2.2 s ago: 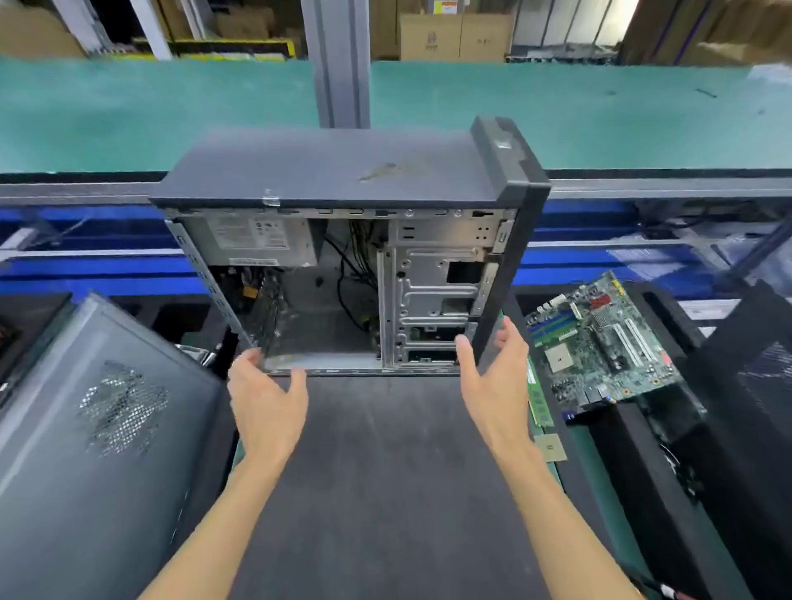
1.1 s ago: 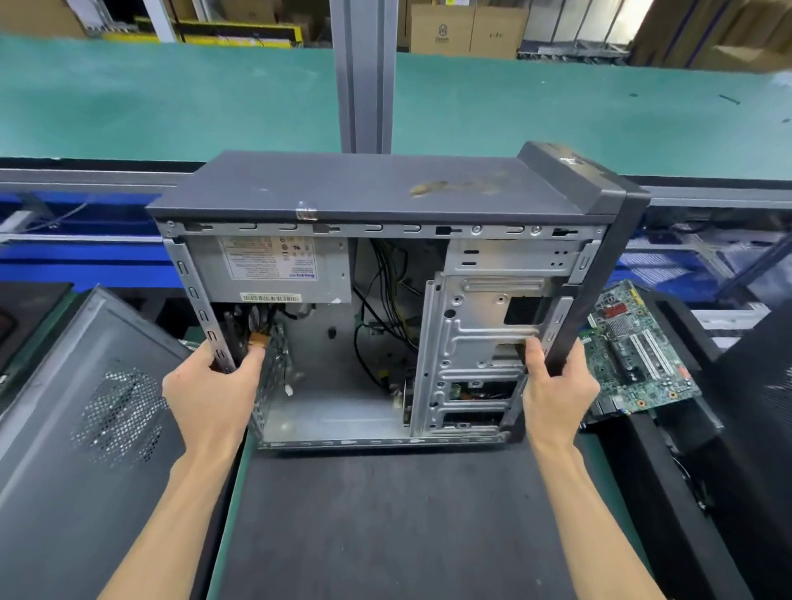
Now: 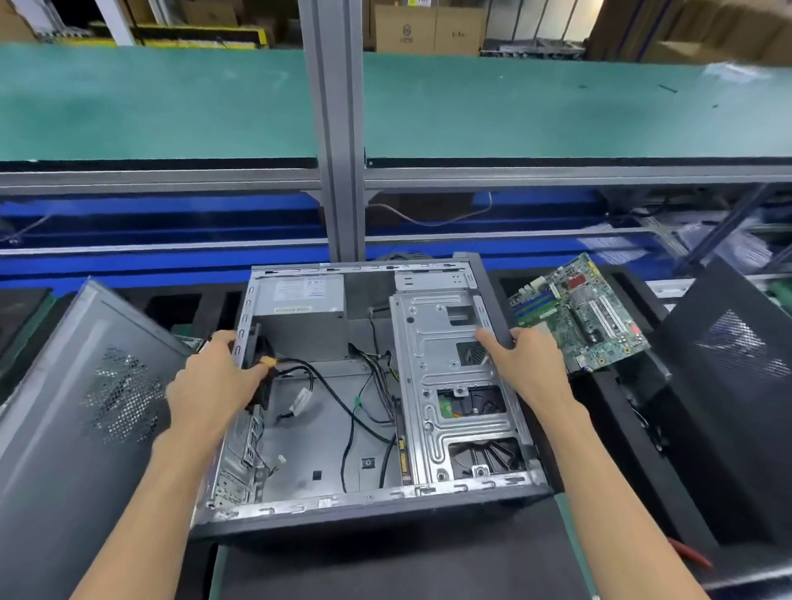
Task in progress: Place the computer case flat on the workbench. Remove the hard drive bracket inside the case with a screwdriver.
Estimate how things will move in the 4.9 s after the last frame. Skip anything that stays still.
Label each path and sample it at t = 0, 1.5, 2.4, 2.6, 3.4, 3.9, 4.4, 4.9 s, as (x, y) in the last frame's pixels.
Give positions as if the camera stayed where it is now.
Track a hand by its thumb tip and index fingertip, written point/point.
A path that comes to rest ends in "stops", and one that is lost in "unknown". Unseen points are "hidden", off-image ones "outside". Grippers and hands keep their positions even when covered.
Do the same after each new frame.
yellow and black screwdriver: hidden (643, 558) (732, 508) (742, 502) (499, 356) (460, 353) (440, 351) (438, 344)
left hand: (271, 361)/(236, 335) (603, 530)/(616, 509) (643, 505)/(663, 500) (656, 508)/(674, 501) (430, 400)/(446, 376) (436, 408)/(433, 380) (434, 406)/(432, 381) (430, 376)/(437, 377)
right hand: (478, 328)/(500, 353) (633, 568)/(646, 527) (752, 473)/(745, 502) (764, 442)/(738, 473) (520, 306)/(498, 322) (479, 307)/(460, 330) (434, 311)/(433, 346) (439, 286)/(421, 329)

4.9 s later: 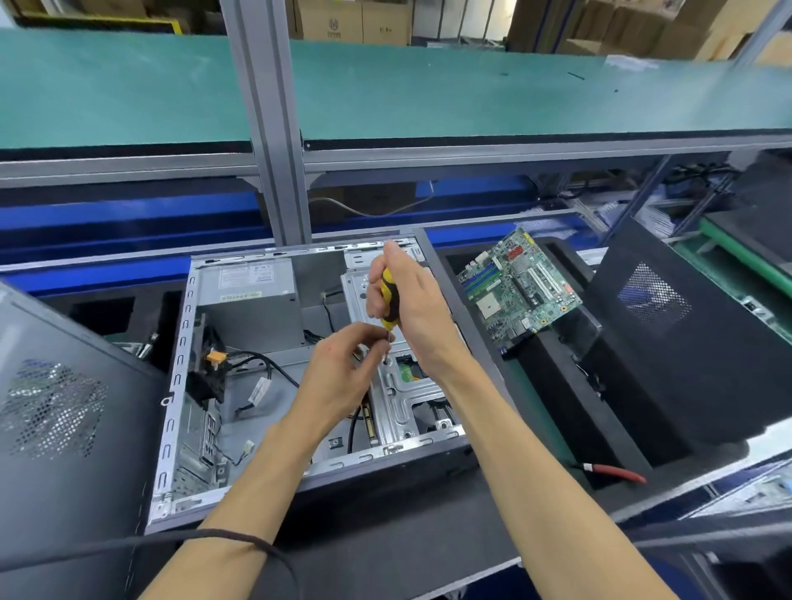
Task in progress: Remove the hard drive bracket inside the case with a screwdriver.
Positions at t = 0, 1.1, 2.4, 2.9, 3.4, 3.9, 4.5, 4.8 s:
yellow and black screwdriver: (390, 306) (390, 314) (391, 308) (400, 310) (394, 303) (403, 315) (379, 311) (378, 307)
right hand: (384, 245)/(371, 288) (388, 352)/(380, 350) (388, 348)/(383, 347) (392, 349)/(384, 353) (390, 346)/(385, 348) (390, 348)/(389, 349) (388, 350)/(389, 348) (385, 349)/(382, 348)

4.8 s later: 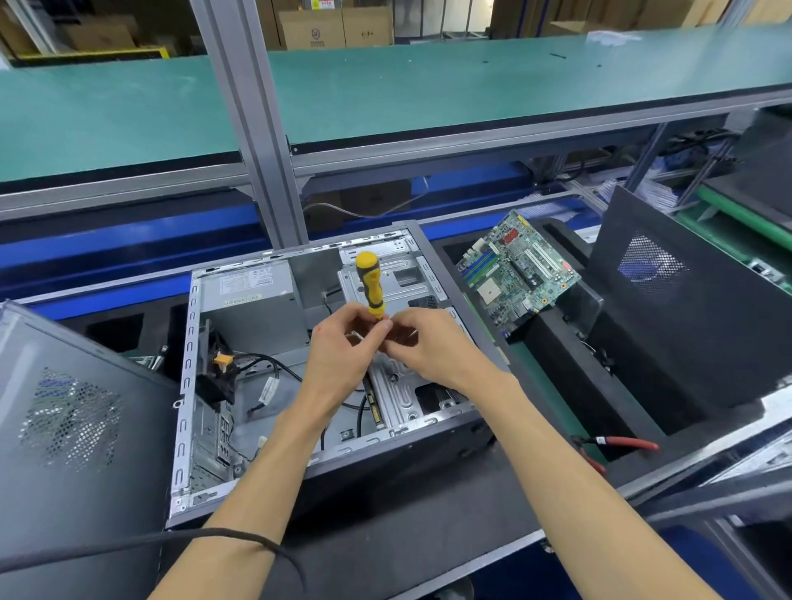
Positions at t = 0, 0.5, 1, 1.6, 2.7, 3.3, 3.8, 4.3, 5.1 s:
yellow and black screwdriver: (374, 297) (391, 298) (408, 293) (445, 283) (443, 288) (427, 287) (415, 290) (425, 282) (432, 279)
left hand: (387, 321)/(386, 323) (395, 326)/(391, 319) (386, 321)/(383, 318) (392, 350)/(397, 350) (389, 332)/(411, 327) (432, 302)/(433, 293) (425, 295)/(427, 286) (426, 294)/(427, 276) (441, 285)/(445, 243)
right hand: (384, 338)/(382, 337) (391, 334)/(385, 340) (388, 329)/(386, 336) (416, 317)/(407, 319) (422, 319)/(413, 323) (415, 326)/(414, 326) (412, 323)/(411, 320) (416, 322)/(419, 329) (423, 326)/(419, 340)

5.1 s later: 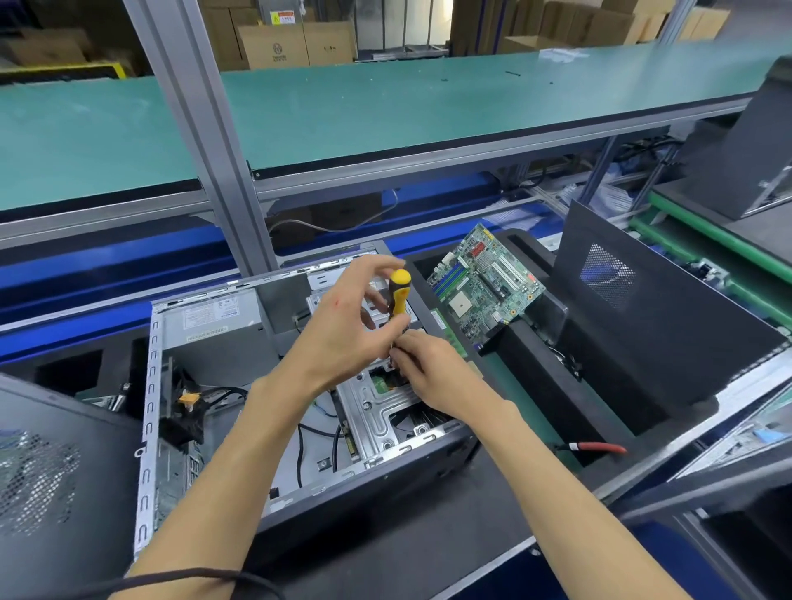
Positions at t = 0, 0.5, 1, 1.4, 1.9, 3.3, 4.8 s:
yellow and black screwdriver: (398, 306) (402, 316) (387, 325) (389, 323) (394, 319) (395, 326) (398, 316)
left hand: (407, 314)/(408, 273) (426, 304)/(414, 274) (418, 292)/(373, 301) (416, 304)/(402, 296) (418, 297)/(407, 290) (424, 298)/(384, 297) (410, 305)/(418, 280)
right hand: (394, 351)/(390, 366) (388, 350)/(393, 365) (388, 353)/(379, 361) (389, 353)/(382, 360) (389, 348)/(381, 348) stops

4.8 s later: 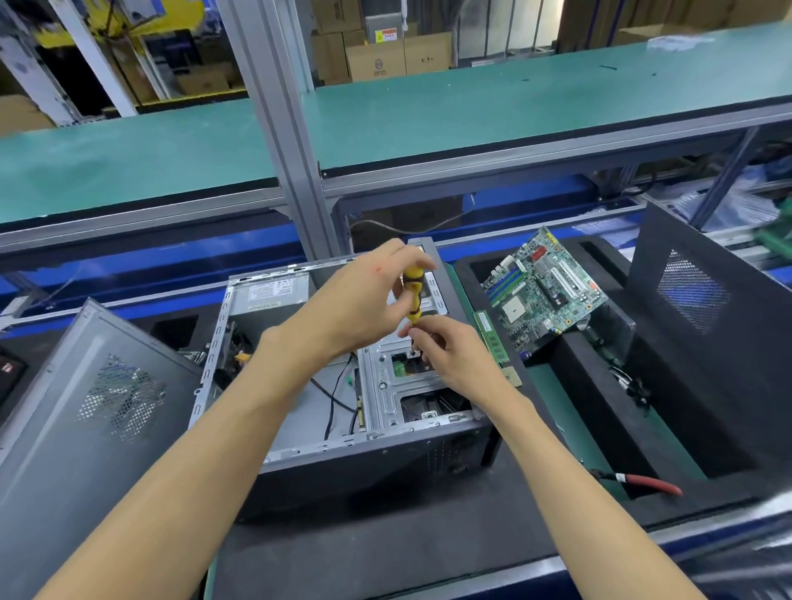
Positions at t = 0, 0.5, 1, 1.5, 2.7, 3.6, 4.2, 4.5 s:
yellow and black screwdriver: (415, 303) (412, 308) (414, 309) (415, 301) (381, 305) (386, 281) (560, 250) (669, 328)
left hand: (420, 291)/(431, 268) (431, 293)/(414, 280) (433, 285)/(406, 272) (437, 291)/(432, 271) (386, 290)/(402, 269) (350, 311)/(370, 310) (496, 358)/(484, 368) (587, 452)/(611, 455)
right hand: (414, 330)/(401, 337) (408, 332)/(399, 334) (411, 332)/(405, 334) (411, 329)/(406, 336) (380, 331)/(371, 334) (403, 322)/(391, 327) (528, 289)/(520, 293) (630, 365)/(621, 371)

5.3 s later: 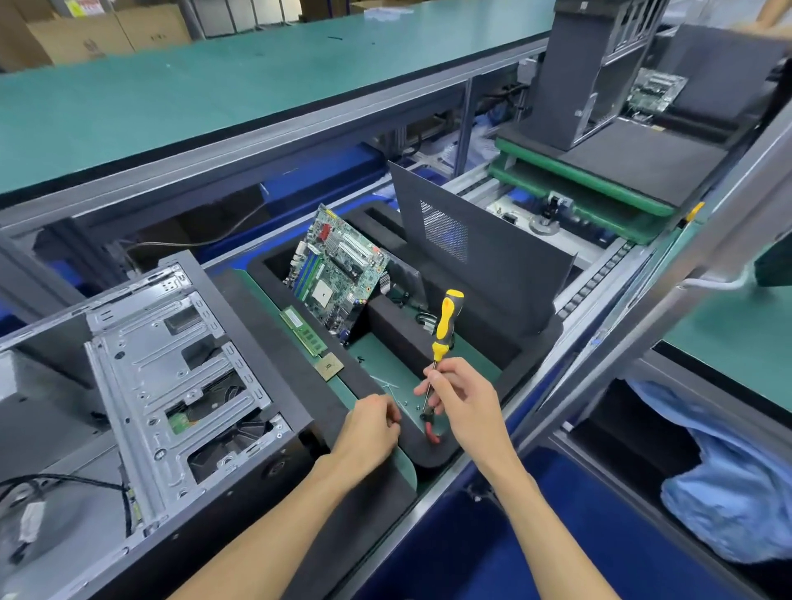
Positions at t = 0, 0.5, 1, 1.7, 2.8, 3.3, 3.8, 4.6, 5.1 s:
yellow and black screwdriver: (442, 338) (440, 329) (288, 245) (131, 347) (106, 370) (91, 371) (99, 363) stops
left hand: (388, 425)/(397, 423) (391, 427)/(396, 417) (315, 399)/(339, 403) (128, 435)/(129, 413) (91, 366)/(68, 335) (81, 359)/(60, 330) (85, 354)/(68, 323) (109, 358)/(73, 358) (105, 356)/(82, 353)
right hand: (431, 372)/(426, 382) (429, 364)/(423, 375) (267, 294)/(262, 307) (135, 390)/(124, 399) (127, 403)/(126, 408) (116, 411)/(123, 409) (116, 403)/(126, 399) (121, 410)/(130, 409) (120, 405)/(134, 409)

